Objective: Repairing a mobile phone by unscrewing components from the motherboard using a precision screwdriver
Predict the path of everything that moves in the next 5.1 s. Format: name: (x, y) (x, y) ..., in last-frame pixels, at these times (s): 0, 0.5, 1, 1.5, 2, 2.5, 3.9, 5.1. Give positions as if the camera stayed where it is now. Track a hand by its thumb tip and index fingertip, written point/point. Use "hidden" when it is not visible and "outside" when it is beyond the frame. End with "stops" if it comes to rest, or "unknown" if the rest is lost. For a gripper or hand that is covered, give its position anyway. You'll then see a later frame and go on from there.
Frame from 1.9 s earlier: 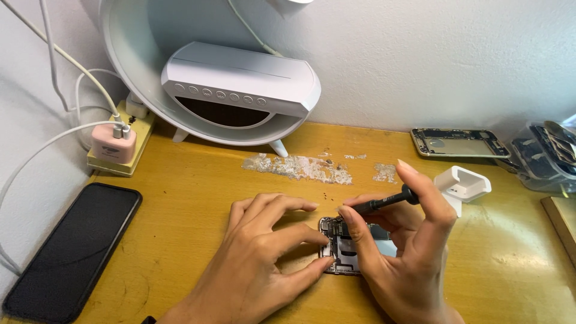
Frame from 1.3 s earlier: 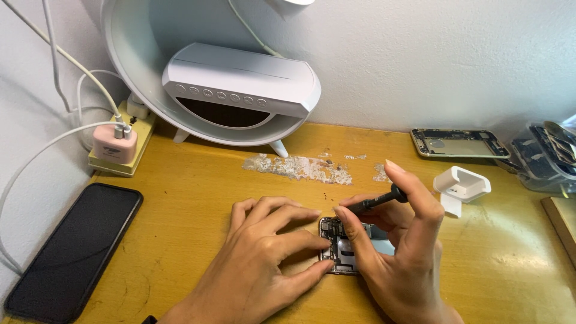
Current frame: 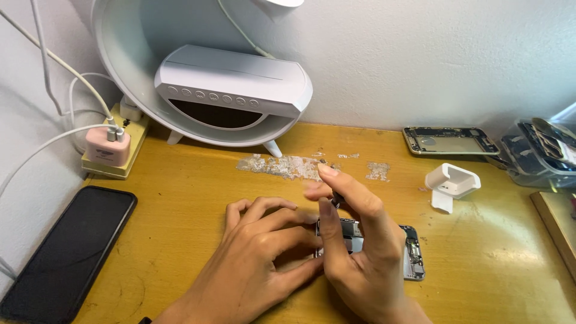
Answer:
black precision screwdriver: (336, 200) (339, 203) (367, 188) (370, 186) (373, 187) (373, 203) (369, 206) (385, 201)
opened phone with exposed motherboard: (362, 250) (361, 247) (352, 244) (351, 243) (351, 244) (347, 245) (346, 246) (344, 251)
left hand: (323, 262)/(317, 254) (320, 263)/(316, 247) (328, 265)/(319, 251) (327, 266)/(318, 249) (327, 266)/(319, 249) (308, 241)/(306, 228) (315, 250)/(313, 228) (307, 256)/(314, 222)
right hand: (324, 206)/(330, 173) (323, 208)/(345, 171) (343, 192)/(381, 155) (346, 189)/(383, 151) (349, 191)/(392, 150) (345, 207)/(406, 160) (341, 212)/(396, 163) (363, 203)/(402, 161)

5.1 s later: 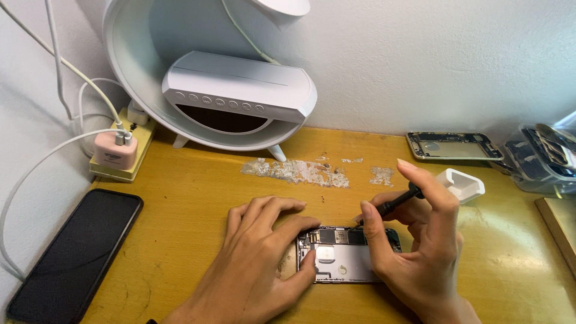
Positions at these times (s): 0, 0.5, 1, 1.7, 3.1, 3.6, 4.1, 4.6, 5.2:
black precision screwdriver: (389, 206) (374, 213) (371, 212) (377, 205) (400, 203) (393, 206) (368, 205) stops
left hand: (311, 259)/(318, 226) (315, 254)/(317, 227) (317, 253)/(317, 227) (315, 254)/(317, 227) (314, 249)/(316, 222) stops
right hand: (367, 208)/(406, 166) (355, 215)/(380, 184) (350, 219)/(381, 178) (357, 210)/(376, 175) (373, 200)/(425, 161) (365, 203)/(405, 170) (355, 209)/(364, 167) (349, 210)/(365, 166) (349, 215)/(362, 164)

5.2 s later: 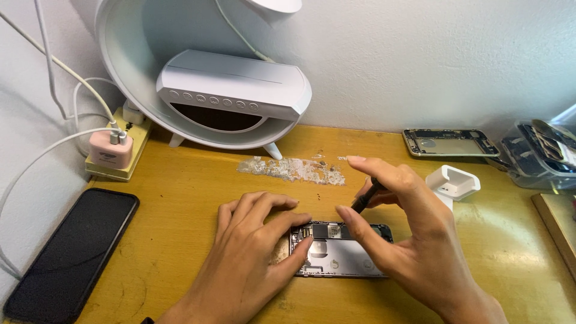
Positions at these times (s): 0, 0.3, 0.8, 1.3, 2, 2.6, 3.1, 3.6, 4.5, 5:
black precision screwdriver: (363, 201) (364, 201) (366, 202) (384, 197) (397, 192) (393, 193) (385, 200) (386, 200) (386, 206) (368, 205)
left hand: (309, 244)/(309, 221) (309, 246)/(310, 221) (309, 245)/(310, 221) (310, 246)/(309, 221) (310, 243)/(309, 220) (311, 244)/(308, 220) (309, 243)/(308, 221) (309, 244)/(308, 222) (311, 244)/(306, 222) (328, 282)/(314, 215)
right hand: (343, 212)/(356, 161) (350, 213)/(355, 160) (347, 215)/(360, 163) (358, 210)/(394, 148) (376, 196)/(404, 143) (370, 199)/(396, 148) (362, 212)/(381, 160) (378, 204)/(378, 167) (369, 212)/(374, 172) (350, 211)/(375, 170)

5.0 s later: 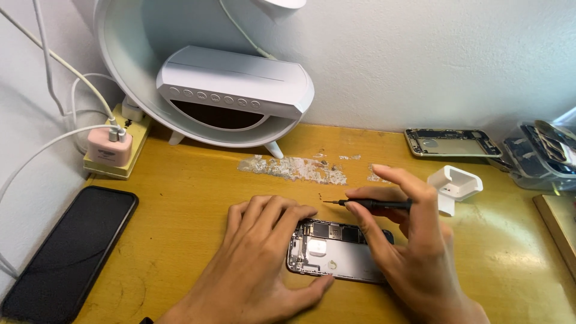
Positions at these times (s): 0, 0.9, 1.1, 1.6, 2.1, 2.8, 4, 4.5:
black precision screwdriver: (371, 204) (373, 208) (371, 213) (368, 215) (367, 216) (411, 200) (444, 181) (442, 183)
opened phone with exposed motherboard: (341, 251) (341, 247) (340, 248) (341, 248) (341, 248) (338, 239) (351, 242) (359, 240)
left hand: (330, 282)/(316, 214) (314, 243)/(309, 210) (311, 242)/(307, 224) (306, 239)/(304, 231) (308, 242)/(304, 231) (329, 270)/(315, 214) (378, 223)/(366, 217) (371, 220)/(366, 218)
right hand: (353, 211)/(379, 170) (354, 213)/(395, 166) (352, 215)/(390, 169) (350, 218)/(384, 171) (344, 221)/(383, 171) (389, 196)/(414, 161) (434, 164)/(471, 144) (430, 166)/(466, 147)

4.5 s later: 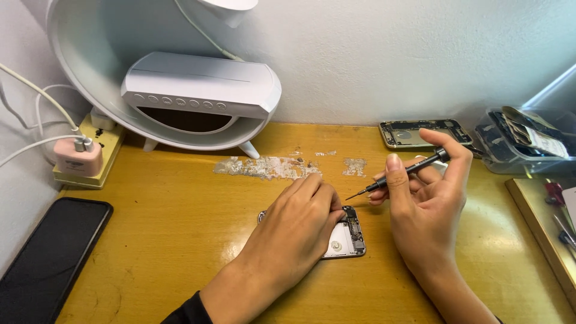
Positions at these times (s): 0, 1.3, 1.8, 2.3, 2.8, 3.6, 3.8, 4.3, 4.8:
black precision screwdriver: (403, 174) (392, 205) (391, 205) (391, 204) (383, 201) (362, 194) (358, 197) (361, 191) (351, 177)
opened phone with exposed motherboard: (329, 234) (309, 234) (309, 234) (317, 235) (317, 234) (315, 234) (314, 235) (311, 236) (308, 236)
left hand: (340, 214)/(335, 212) (339, 231)/(345, 214) (336, 232)/(345, 208) (345, 239)/(335, 200) (354, 247)/(329, 196) (334, 230)/(319, 204) (331, 229)/(318, 206) (325, 225)/(312, 203) (277, 228)/(266, 211)
right hand: (390, 158)/(423, 138) (372, 198)/(412, 166) (373, 197)/(410, 165) (373, 196)/(410, 166) (362, 199)/(398, 166) (350, 203)/(352, 160) (335, 211)/(347, 171) (339, 205)/(352, 158) (327, 185)/(369, 142)

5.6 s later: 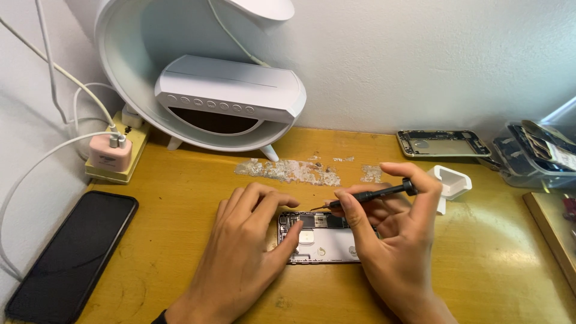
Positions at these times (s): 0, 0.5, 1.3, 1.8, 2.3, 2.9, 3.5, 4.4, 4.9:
black precision screwdriver: (365, 196) (360, 204) (371, 200) (389, 192) (378, 191) (365, 188) (362, 191) (355, 189) (357, 194)
left hand: (301, 227)/(298, 208) (303, 231)/(301, 222) (309, 237)/(301, 216) (308, 235)/(299, 212) (304, 230)/(302, 215) (303, 228)/(303, 214) (304, 228)/(303, 213) (307, 229)/(304, 216) (307, 232)/(302, 212)
right hand: (341, 202)/(385, 173) (334, 211)/(377, 178) (347, 204)/(391, 169) (368, 196)/(408, 157) (357, 199)/(390, 156) (345, 199)/(364, 154) (339, 201)/(363, 158) (336, 197)/(364, 172) (338, 199)/(367, 180)

